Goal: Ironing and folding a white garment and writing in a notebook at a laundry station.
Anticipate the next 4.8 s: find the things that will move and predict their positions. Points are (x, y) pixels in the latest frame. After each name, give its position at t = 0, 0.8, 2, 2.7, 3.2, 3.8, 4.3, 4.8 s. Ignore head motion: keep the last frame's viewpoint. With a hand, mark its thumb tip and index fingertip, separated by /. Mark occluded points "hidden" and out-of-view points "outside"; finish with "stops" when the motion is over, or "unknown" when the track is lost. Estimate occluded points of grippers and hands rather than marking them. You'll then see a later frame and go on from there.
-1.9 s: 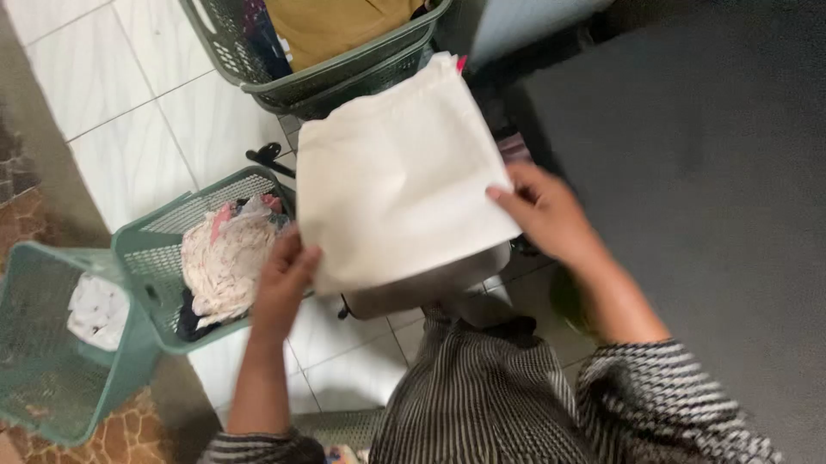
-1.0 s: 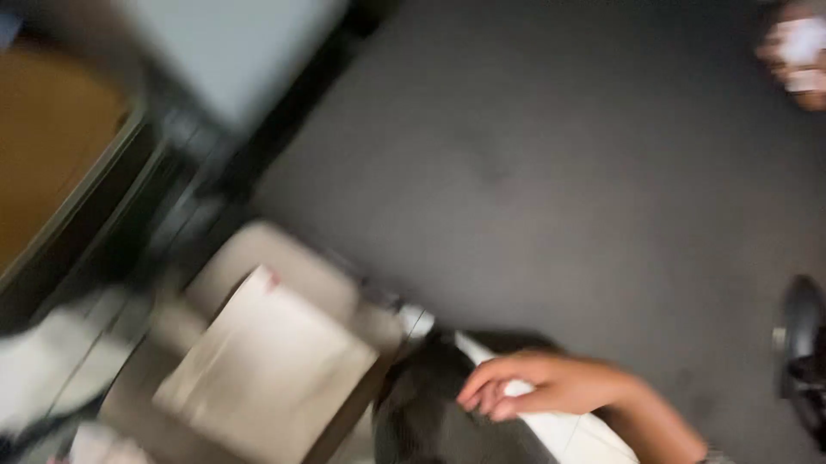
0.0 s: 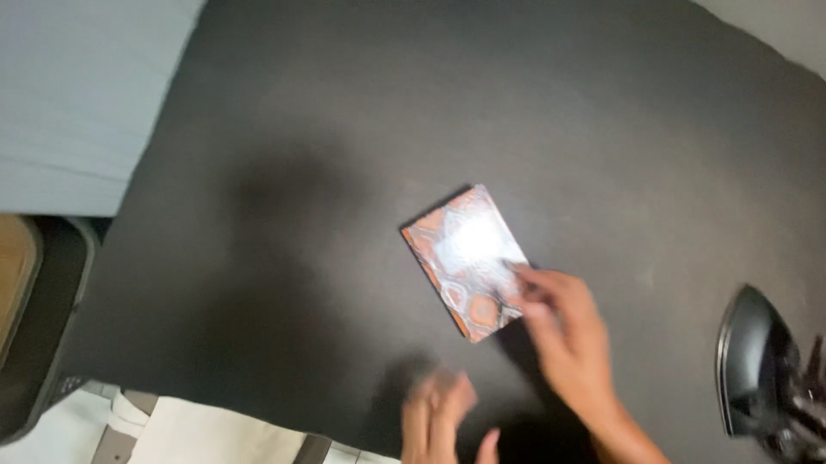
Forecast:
orange patterned notebook: (470, 263) (378, 323) (320, 306) (336, 278) (332, 275) stops
clear pen with black grip: hidden (420, 287) (421, 362) (444, 349) (444, 349) (444, 344) (448, 343) (451, 343)
right hand: (529, 303)/(527, 270) (437, 329)/(451, 297) (412, 365)/(428, 352) (439, 329)/(455, 343) (440, 330)/(455, 341) (444, 327)/(460, 338) (448, 322)/(462, 335) (452, 321)/(465, 333)

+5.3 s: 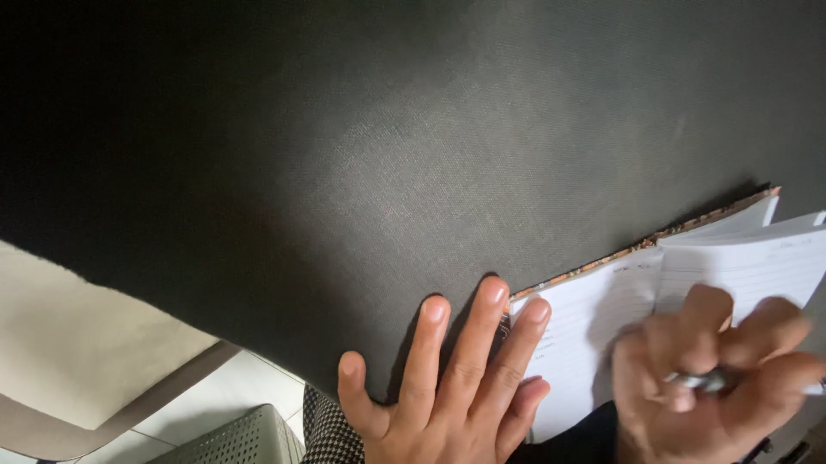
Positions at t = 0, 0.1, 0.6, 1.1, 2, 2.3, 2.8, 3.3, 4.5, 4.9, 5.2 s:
orange patterned notebook: (652, 313) (659, 310) (655, 301) (658, 297) (679, 294) (680, 298) (695, 304) (692, 305) (678, 292) (612, 290) (622, 299)
clear pen with black grip: (707, 382) (713, 381) (639, 448) (617, 438) (635, 443) (625, 439) (633, 446) (585, 398) (783, 411) (632, 392) (754, 430)
left hand: (545, 390)/(531, 301) (548, 386)/(532, 301) (555, 386)/(533, 304) (556, 379)/(532, 299) (564, 373)/(546, 293) (568, 376)/(548, 293) (579, 379)/(559, 294) (566, 372)/(563, 294) (563, 367)/(548, 279) (524, 364)/(504, 279) (518, 370)/(500, 284)
right hand: (757, 376)/(706, 378) (790, 398)/(723, 391) (608, 385)/(623, 416) (588, 375)/(607, 403) (607, 379)/(623, 409) (597, 369)/(616, 404) (604, 378)/(622, 408) (615, 390)/(624, 408) (804, 386)/(735, 381) (557, 389)/(632, 336) (714, 356)/(739, 325)

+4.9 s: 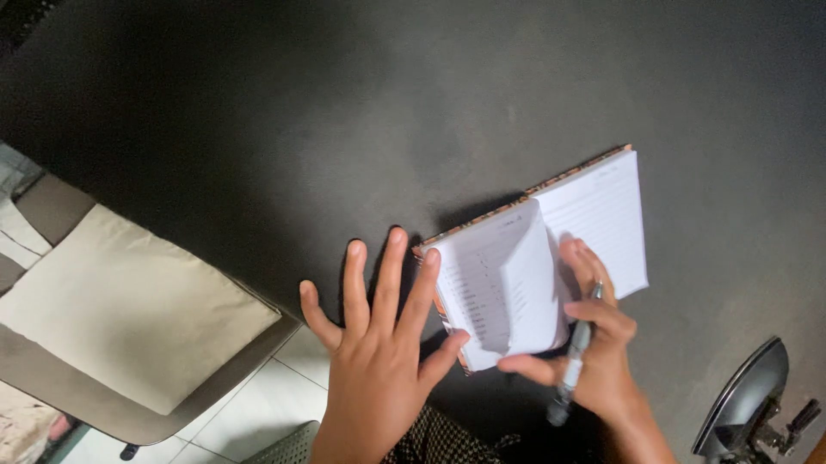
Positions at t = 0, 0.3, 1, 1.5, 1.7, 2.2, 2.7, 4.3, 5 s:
orange patterned notebook: (536, 258) (530, 261) (513, 255) (510, 246) (511, 242) (527, 236) (520, 232) hidden hidden
clear pen with black grip: (577, 353) (700, 374) (680, 369) (713, 365) (716, 360) (716, 368) (583, 325) hidden hidden
left hand: (467, 335)/(431, 259) (465, 344)/(430, 264) (442, 350)/(463, 301) (457, 336)/(444, 300) (453, 334)/(444, 295) (450, 318)/(406, 264) (452, 314)/(372, 257) unknown
right hand: (513, 364)/(565, 299) (647, 307)/(671, 277) (624, 317)/(639, 273) (619, 290)/(653, 264) (637, 292)/(649, 268) (673, 305)/(657, 272) (536, 299)/(539, 272) unknown

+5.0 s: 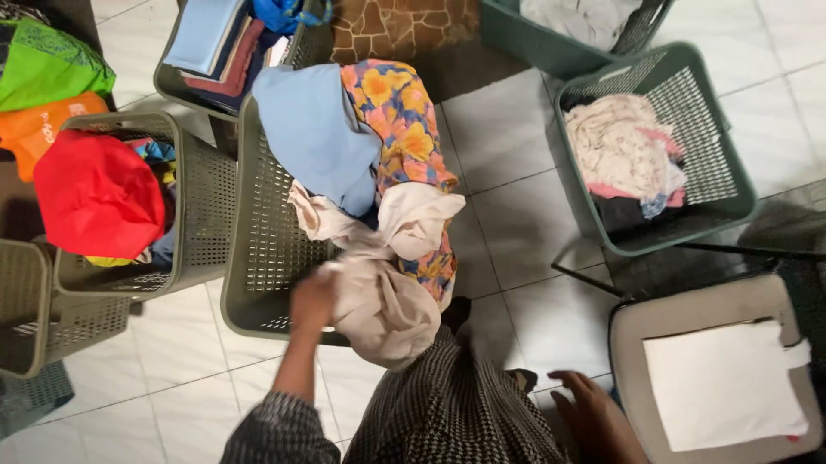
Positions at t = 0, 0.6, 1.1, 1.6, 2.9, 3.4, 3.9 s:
off-white trousers: (385, 286) (576, 313) outside hidden hidden outside outside
left hand: (336, 279)/(326, 280) (453, 329)/(428, 230) (778, 367)/(781, 258) unknown
right hand: (555, 397)/(550, 375) (544, 311)/(550, 282) unknown

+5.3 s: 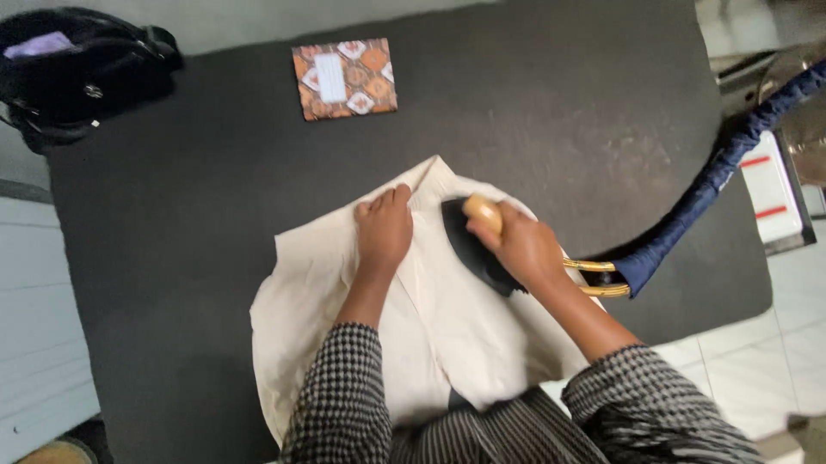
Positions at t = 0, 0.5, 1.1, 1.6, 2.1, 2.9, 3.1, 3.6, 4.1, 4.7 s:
off-white trousers: (413, 309) (414, 307) (414, 307) (414, 307) (414, 307) (390, 316) (385, 320) (375, 331) (373, 325) (394, 324)
black steam iron with wooden handle: (488, 241) (499, 273) (445, 295) (498, 251) (485, 257) (436, 313) (396, 311) (317, 346) (354, 359) (415, 314)
left hand: (405, 208)/(405, 201) (391, 259)/(374, 253) (372, 269)/(370, 270) (352, 292)/(336, 272) (355, 290)/(342, 270) (262, 354)/(242, 355) (232, 361)/(232, 362) (231, 396)/(229, 398) (226, 395)/(216, 391) (228, 352)/(230, 357)
right hand: (471, 230)/(500, 220) (482, 264)/(507, 246) (423, 289)/(449, 269) (476, 235)/(505, 225) (462, 242)/(493, 226) (420, 340)/(432, 302) (370, 338)/(389, 303) (277, 381)/(297, 340) (298, 391)/(310, 347) (387, 344)/(403, 310)

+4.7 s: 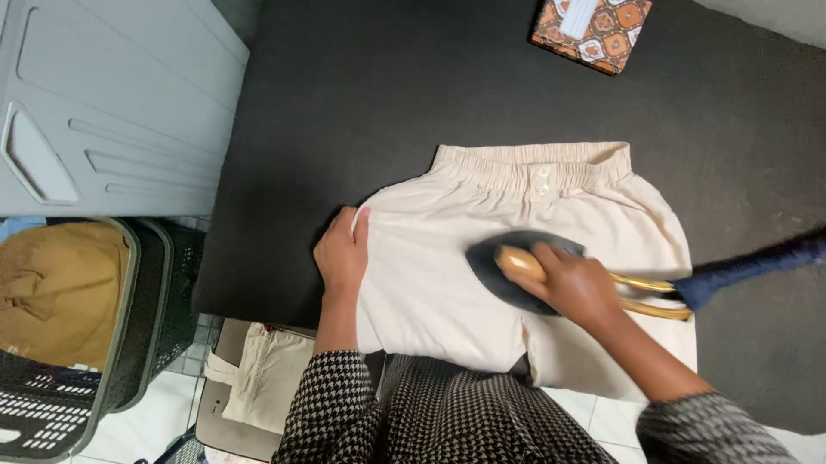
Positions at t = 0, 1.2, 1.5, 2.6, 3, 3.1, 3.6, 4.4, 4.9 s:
off-white trousers: (523, 264) (553, 270) (518, 276) outside outside outside (646, 222) (491, 116) (475, 112)
black steam iron with wooden handle: (527, 271) (729, 279) (774, 270) stops
left hand: (364, 212)/(356, 219) (425, 220)/(407, 195) (382, 213)/(372, 213) unknown
right hand: (514, 277)/(541, 256) (761, 250)/(793, 259) (685, 220)/(708, 194) unknown

